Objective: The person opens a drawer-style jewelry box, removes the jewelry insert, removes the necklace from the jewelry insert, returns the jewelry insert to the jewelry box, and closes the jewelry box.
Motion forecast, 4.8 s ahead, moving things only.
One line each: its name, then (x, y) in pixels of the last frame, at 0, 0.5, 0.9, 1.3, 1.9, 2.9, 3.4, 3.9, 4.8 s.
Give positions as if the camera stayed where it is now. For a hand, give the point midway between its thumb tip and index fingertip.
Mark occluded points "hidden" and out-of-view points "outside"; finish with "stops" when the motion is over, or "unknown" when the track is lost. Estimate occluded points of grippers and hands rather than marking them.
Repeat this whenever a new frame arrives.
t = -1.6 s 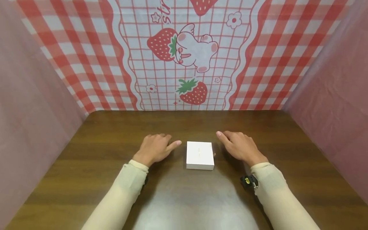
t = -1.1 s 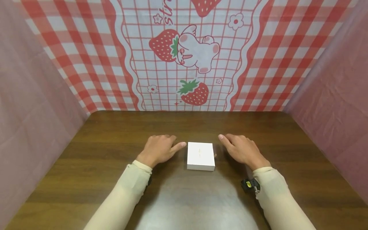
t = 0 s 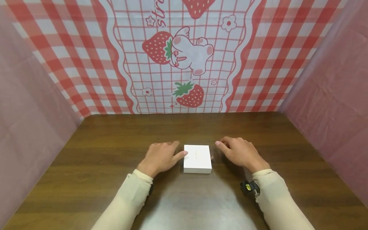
left hand: (186, 149) (187, 150) (191, 151) (192, 151) (197, 157) (199, 160) stops
right hand: (219, 143) (220, 144) (221, 144) (221, 144) (220, 147) (220, 147) (219, 148) (216, 151) (214, 154)

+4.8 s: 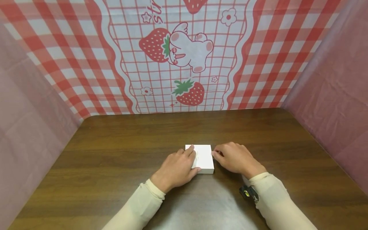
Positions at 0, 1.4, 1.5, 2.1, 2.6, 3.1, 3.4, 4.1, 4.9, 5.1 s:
right hand: (216, 154) (219, 157) (219, 158) (220, 158) (219, 159) (219, 159) (219, 159) (221, 158) stops

